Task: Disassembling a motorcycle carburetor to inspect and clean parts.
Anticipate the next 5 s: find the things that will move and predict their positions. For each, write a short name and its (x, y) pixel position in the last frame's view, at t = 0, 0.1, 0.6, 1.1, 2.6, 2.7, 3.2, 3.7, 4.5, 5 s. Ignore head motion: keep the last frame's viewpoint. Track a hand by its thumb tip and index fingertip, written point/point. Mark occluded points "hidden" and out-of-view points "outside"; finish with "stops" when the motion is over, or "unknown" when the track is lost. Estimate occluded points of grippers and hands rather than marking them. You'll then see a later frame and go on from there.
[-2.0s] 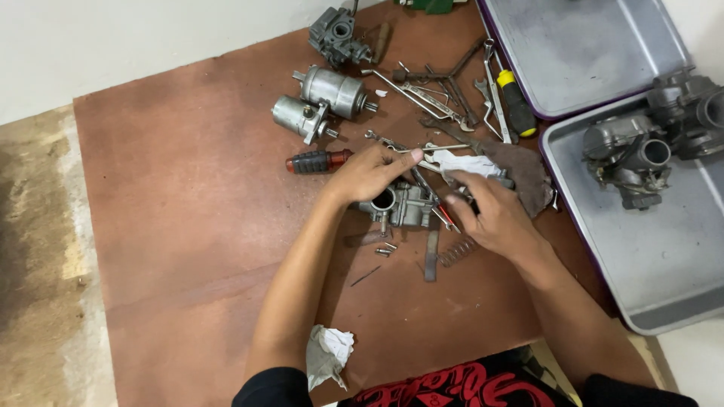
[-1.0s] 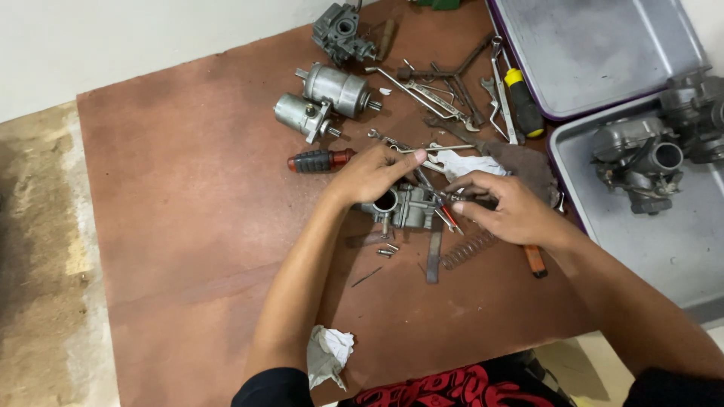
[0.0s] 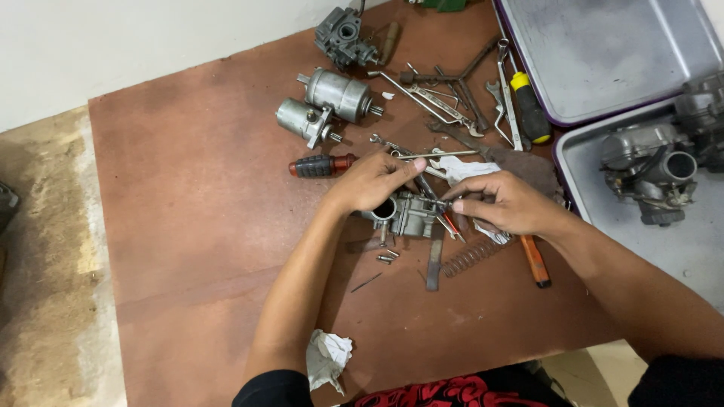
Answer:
dark-handled screwdriver: (476, 201) (476, 202) (477, 219) (470, 206) (445, 203) (444, 209) (441, 204) stops
right hand: (462, 206)/(446, 203) (460, 207)/(444, 205) (458, 201)/(445, 205) (450, 215)/(446, 207) (439, 205)/(444, 196) (447, 209)/(455, 207) (445, 200)/(452, 204) (420, 200)/(430, 200) (426, 199)/(424, 201) (432, 204)/(436, 210)

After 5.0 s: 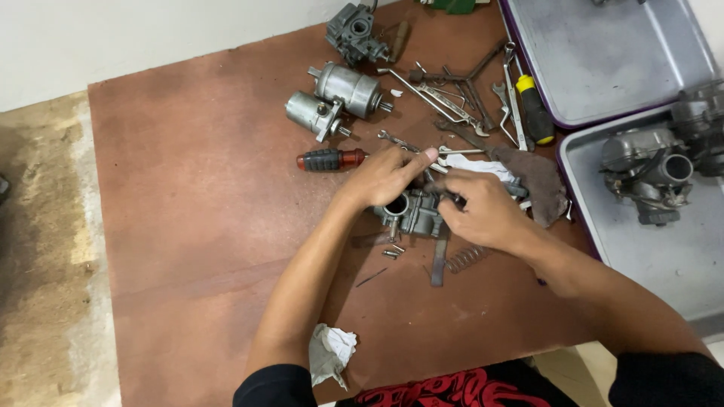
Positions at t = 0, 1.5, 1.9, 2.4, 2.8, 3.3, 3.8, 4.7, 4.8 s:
carburetor body with orange floats: (399, 209) (399, 209) (400, 209) (400, 209) (402, 209) (400, 210) (401, 201) (414, 208) (413, 208)
gray metal float bowl cover: (425, 216) (425, 216) (425, 216) (425, 216) (425, 216) (425, 216) (433, 206) (419, 186) (418, 187)
dark-handled screwdriver: (454, 198) (451, 197) (451, 199) (424, 258) (398, 283) hidden hidden (452, 171) (452, 173)
left hand: (431, 154)/(416, 191) (431, 155)/(417, 191) (431, 155)/(416, 191) (432, 156)/(419, 192) (425, 147)/(415, 193) (428, 146)/(419, 194) (419, 133)/(421, 159) (390, 116)/(425, 147) (411, 127)/(435, 154)
right hand: (444, 199)/(448, 205) (435, 196)/(436, 199) (435, 200)/(441, 196) (430, 259)/(427, 248) (405, 271)/(410, 270) (422, 245)/(438, 183) (428, 234)/(434, 182) (419, 184)/(446, 173) (420, 180)/(450, 176)

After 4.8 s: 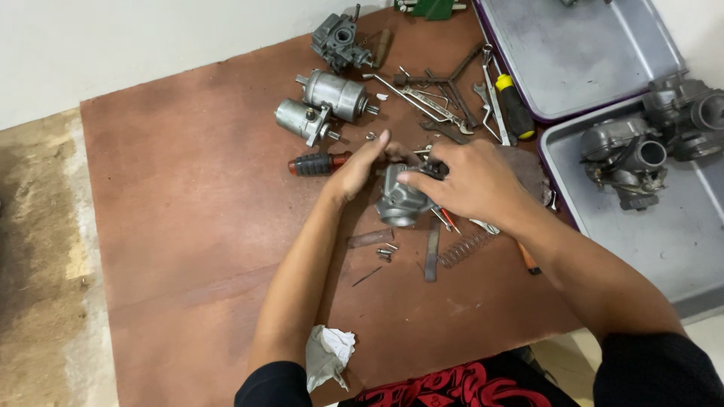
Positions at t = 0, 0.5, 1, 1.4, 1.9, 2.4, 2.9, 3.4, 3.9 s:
carburetor body with orange floats: (400, 206) (385, 195) (383, 194) (384, 197) (384, 198) (395, 189) (393, 189) (389, 188) (385, 185)
gray metal float bowl cover: (404, 185) (393, 184) (393, 179) (395, 181) (396, 184) (412, 152) (447, 148) (459, 155) (465, 153)
dark-handled screwdriver: (434, 170) hidden hidden hidden hidden hidden hidden (517, 199) (508, 194)
left hand: (393, 129)/(418, 155) (365, 130)/(412, 140) (370, 125)/(409, 138) (376, 131)/(408, 141) (378, 132)/(417, 145) (375, 128)/(406, 139) (374, 130)/(419, 156) (366, 125)/(415, 158) (359, 122)/(410, 156)
right hand: (405, 178)/(434, 173) (389, 166)/(426, 183) (383, 213)/(383, 128) (402, 209)/(391, 158) (409, 210)/(397, 164) (425, 188)/(413, 119) (446, 177)/(453, 120) (465, 155)/(459, 141) (494, 123)/(490, 168)

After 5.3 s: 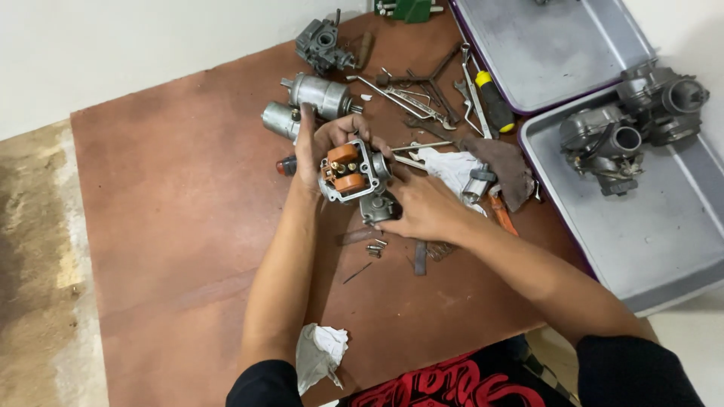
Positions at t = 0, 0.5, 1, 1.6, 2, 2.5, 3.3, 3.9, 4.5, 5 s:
carburetor body with orange floats: (351, 170) (351, 175) (339, 167) (350, 171) (353, 174) (350, 175) (360, 179) (383, 182) stops
gray metal float bowl cover: (379, 207) (365, 203) (376, 197) stops
dark-handled screwdriver: hidden hidden hidden (413, 175) (420, 170) hidden hidden (451, 182) stops
slim red-capped tester screwdriver: (403, 206) (403, 206) (403, 206) (406, 192) (407, 183) (409, 172) (417, 158) (469, 94) (499, 15) hidden
left hand: (295, 106)/(364, 133) (303, 107)/(365, 139) (285, 103)/(348, 131) (310, 110)/(364, 140) (321, 112)/(368, 143) (313, 111)/(365, 143) (331, 119)/(376, 149) (360, 125)/(396, 152) (356, 125)/(394, 149) (356, 130)/(392, 149)
right hand: (379, 225)/(388, 193) (367, 223)/(383, 200) (430, 183)/(430, 167) (415, 186)/(426, 173) (411, 188)/(422, 176) (398, 198)/(402, 184) (426, 185)/(418, 181) (443, 156)/(430, 148) (453, 113)/(462, 83) (415, 132)/(441, 99)

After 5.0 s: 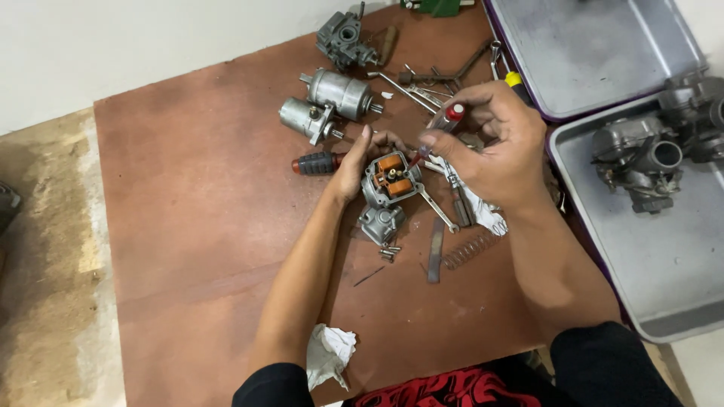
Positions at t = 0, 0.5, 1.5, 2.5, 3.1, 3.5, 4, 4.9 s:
slim red-capped tester screwdriver: (439, 131) (425, 135) (416, 145) (422, 140) (419, 145) (426, 146) (426, 146) (417, 145)
right hand: (425, 139)/(454, 105) (408, 139)/(436, 108) (407, 145)/(401, 111) (406, 138)/(433, 105) (406, 139)/(404, 108) (413, 142)/(425, 105) (411, 137)/(431, 106) (395, 140)/(404, 114)

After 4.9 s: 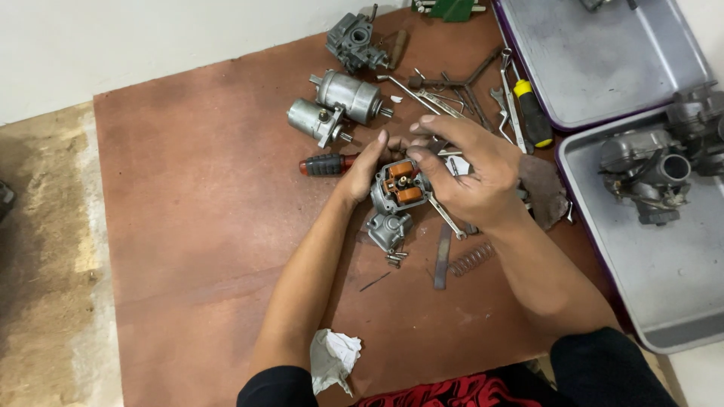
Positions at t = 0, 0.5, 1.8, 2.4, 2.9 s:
slim red-capped tester screwdriver: (431, 150) (425, 150) (422, 143) (419, 144) (415, 147)
left hand: (386, 130)/(420, 154) (385, 130)/(416, 145) (385, 133)/(416, 135) (382, 130)/(417, 147) (385, 132)/(414, 142)
right hand: (409, 145)/(419, 119) (436, 118)/(425, 114) (421, 127)/(406, 112) (436, 129)/(415, 113) (411, 136)/(417, 123)

